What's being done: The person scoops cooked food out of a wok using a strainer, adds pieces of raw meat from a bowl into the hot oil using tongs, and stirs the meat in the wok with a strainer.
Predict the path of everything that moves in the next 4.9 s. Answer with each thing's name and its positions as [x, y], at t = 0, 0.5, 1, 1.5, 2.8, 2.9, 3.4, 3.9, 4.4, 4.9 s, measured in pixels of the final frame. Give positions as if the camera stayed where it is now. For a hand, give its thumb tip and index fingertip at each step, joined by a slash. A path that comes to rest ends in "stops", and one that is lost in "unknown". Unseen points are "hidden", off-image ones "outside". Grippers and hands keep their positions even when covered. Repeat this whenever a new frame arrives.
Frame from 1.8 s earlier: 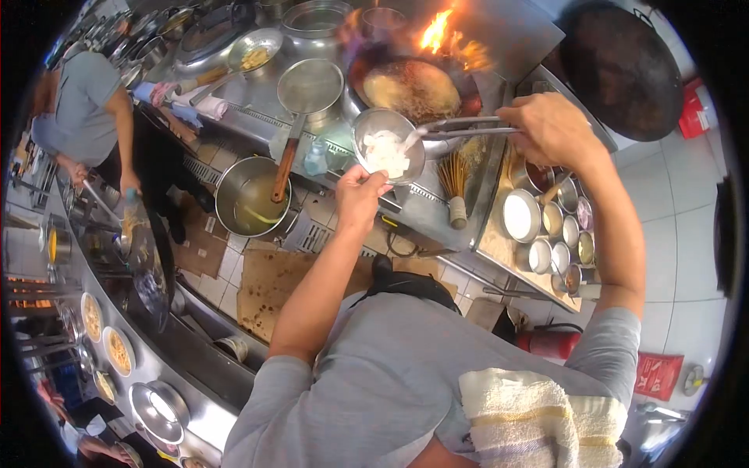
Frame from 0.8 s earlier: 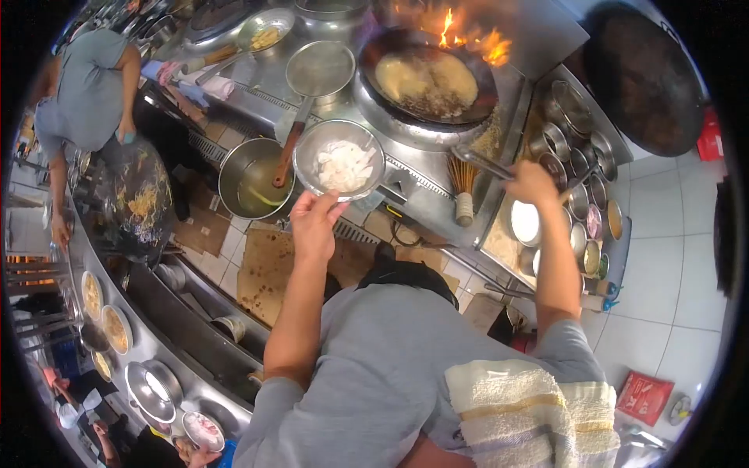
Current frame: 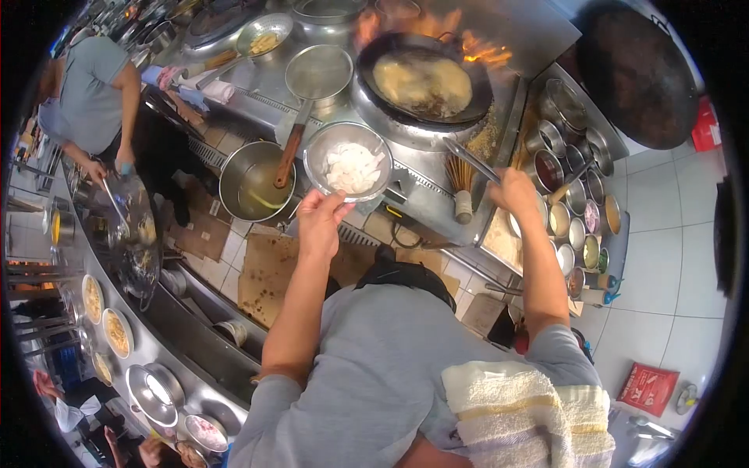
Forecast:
small steel bowl: [348, 161] [358, 164] [364, 157] [377, 152] [386, 136] [381, 139] [392, 157] [396, 138] [365, 158] [350, 170]
metal tongs: [473, 161] [459, 164] [481, 117] [487, 111] [479, 114] [480, 105] [450, 152] [498, 99] [462, 104] [489, 118]
pale raw meat pieces: [352, 168] [363, 170] [368, 163] [379, 158] [389, 144] [384, 147] [385, 166] [396, 149] [367, 165] [353, 178]
left hand: [341, 191]/[337, 192] [349, 195]/[346, 196] [354, 187]/[350, 188] [366, 180]/[362, 181] [379, 163]/[377, 162] [373, 169]/[370, 167] [378, 185]/[372, 189] [392, 162]/[388, 168] [358, 190]/[355, 194] [346, 198]/[339, 204]
right hand: [495, 188]/[498, 179] [472, 180]/[479, 176] [503, 143]/[504, 132] [512, 144]/[514, 129] [501, 131]/[503, 122] [500, 132]/[502, 121] [493, 156]/[481, 134] [547, 123]/[538, 103] [487, 123]/[490, 120] [515, 155]/[522, 138]

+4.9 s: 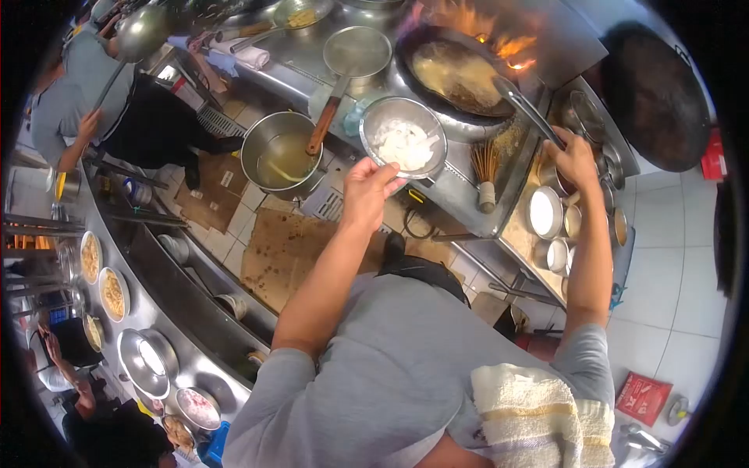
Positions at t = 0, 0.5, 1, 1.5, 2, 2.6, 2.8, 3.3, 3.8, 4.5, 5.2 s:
small steel bowl: [403, 137] [427, 141] [444, 113] [421, 115] [428, 123] [427, 112] [416, 113] [430, 122] [441, 108] [418, 118] [438, 110]
metal tongs: [529, 112] [486, 159] [534, 98] [516, 95] [496, 124] [507, 107] [516, 88] [483, 138] [542, 92] [515, 97] [529, 84]
pale raw meat pieces: [405, 145] [420, 147] [444, 120] [424, 122] [424, 131] [430, 120] [419, 120] [424, 130] [439, 116] [420, 125] [436, 118]
left hand: [394, 163]/[388, 169] [420, 169]/[414, 175] [438, 135]/[434, 140] [416, 141]/[411, 146] [422, 148]/[414, 156] [422, 137]/[418, 139] [410, 138]/[406, 141] [419, 148]/[412, 155] [437, 128]/[431, 135] [406, 143]/[401, 147] [430, 131]/[424, 137]
right hand: [550, 148]/[556, 135] [537, 181]/[525, 160] [568, 124]/[565, 109] [535, 122]/[538, 113] [540, 145]/[529, 123] [537, 123]/[537, 113] [533, 114]/[536, 105] [533, 149]/[521, 133] [581, 119]/[576, 101] [552, 119]/[544, 98] [574, 111]/[568, 91]

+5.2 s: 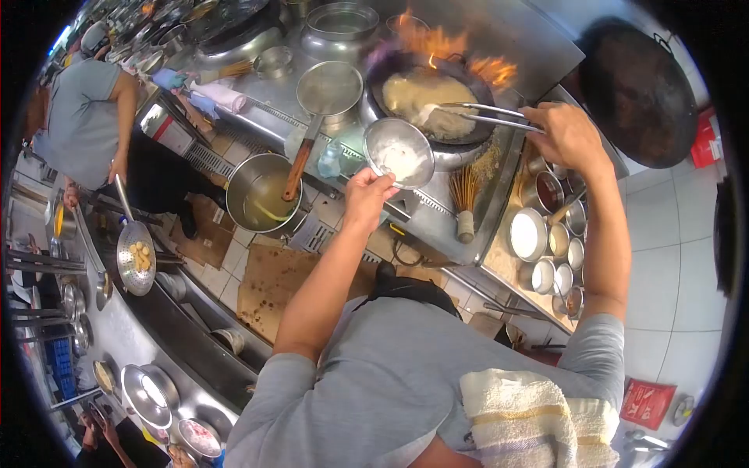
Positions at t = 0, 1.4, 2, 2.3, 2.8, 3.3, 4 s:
small steel bowl: [399, 152] [418, 141] [410, 143] [415, 153] [407, 144] [259, 251] [401, 181]
metal tongs: [489, 115] [493, 131] [497, 113] [461, 161] [492, 132] [510, 140] [458, 179]
pale raw meat pieces: [398, 161] [405, 149] [398, 153] [406, 157] [397, 152] [295, 240] [400, 176]
left hand: [393, 175]/[386, 182] [408, 168]/[403, 173] [394, 169]/[386, 179] [405, 182]/[397, 188] [397, 176]/[390, 183] [300, 265]/[298, 268] [397, 204]/[391, 210]
right hand: [540, 138]/[532, 116] [539, 153]/[535, 137] [530, 136]/[526, 119] [506, 181]/[501, 163] [527, 151]/[523, 139] [510, 173]/[511, 180] [496, 206]/[491, 180]

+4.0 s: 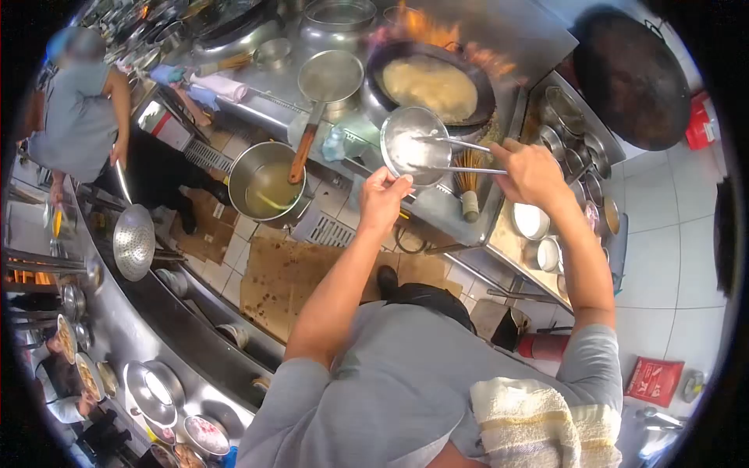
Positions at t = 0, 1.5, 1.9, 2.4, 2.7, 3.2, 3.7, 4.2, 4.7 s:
small steel bowl: [415, 145] [409, 156] [282, 282] [267, 442] [254, 454] stops
metal tongs: [462, 157] [486, 124] [477, 118] [490, 165] [454, 195] stops
left hand: [407, 177]/[402, 183] [412, 177]/[410, 181] [287, 323]/[288, 320] [280, 446]/[278, 437] [263, 439]/[264, 430] [377, 269]/[367, 252] [409, 244]/[408, 217] [407, 237]/[403, 216] [325, 324]/[313, 314]
right hand: [504, 174]/[498, 150] [519, 148]/[515, 127] [488, 138]/[494, 133] [486, 184]/[491, 192] [470, 209]/[485, 215] [459, 220]/[480, 211] [508, 317]/[514, 307] [635, 294]/[670, 250] [627, 307]/[636, 278]

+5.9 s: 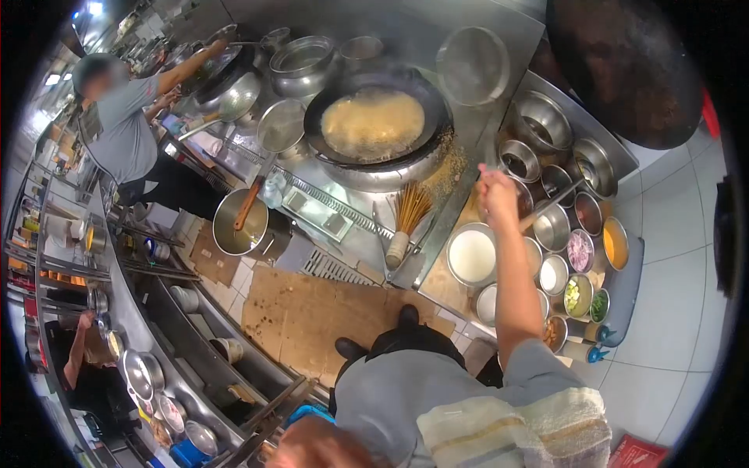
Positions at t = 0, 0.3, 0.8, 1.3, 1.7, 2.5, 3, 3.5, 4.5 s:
metal tongs: [379, 238] [379, 238] [379, 238] [387, 246] [386, 283] [288, 296] [291, 293] [322, 308] [455, 397]
wire mesh strainer with metal handle: [473, 67] [383, 97] [374, 121] [367, 120] stops
left hand: outside outside [273, 373]/[270, 367] [268, 389]/[268, 388] [283, 381]/[282, 378] [302, 368]/[293, 364] [302, 370]/[292, 367] [300, 373]/[291, 371] [299, 367]/[300, 367]
right hand: [487, 175]/[481, 168] [436, 157]/[435, 142] [398, 218]/[421, 207] [403, 248]/[397, 255] [410, 309]/[420, 295] [294, 301]/[298, 298] [297, 297]/[298, 291] [330, 316]/[331, 312] [440, 427]/[450, 422]

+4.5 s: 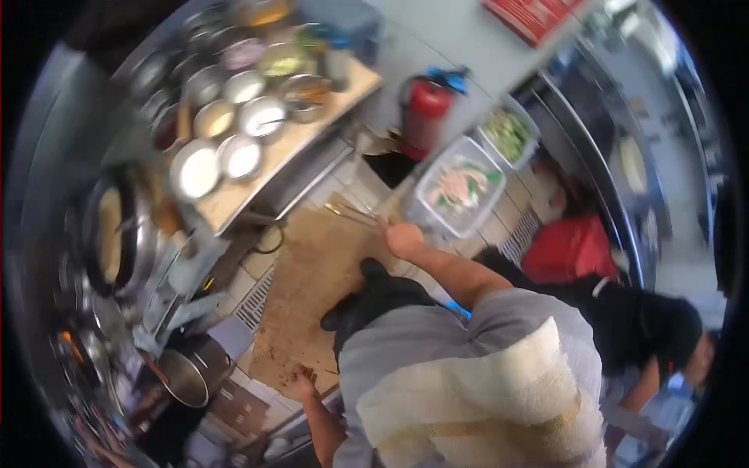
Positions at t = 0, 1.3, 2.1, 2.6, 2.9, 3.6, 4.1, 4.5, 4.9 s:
metal tongs: [355, 213] [401, 230] [164, 252] [145, 256] [155, 254] hidden hidden hidden hidden
long light blue cloth: [194, 310] [194, 310] [194, 310] [194, 310] [194, 305] [211, 328] [207, 336] stops
left hand: [299, 368]/[300, 367] [331, 391]/[335, 387] [307, 397]/[310, 398] [247, 382]/[248, 379] [189, 330]/[187, 327] [224, 369]/[230, 365] [224, 380]/[230, 376] stops
right hand: [390, 236]/[387, 224] [433, 243]/[435, 226] [199, 244]/[198, 232] [181, 248]/[176, 230] [200, 248]/[195, 227] [232, 281]/[235, 277] [221, 266]/[223, 264] [224, 260]/[227, 256] [225, 322]/[233, 322]

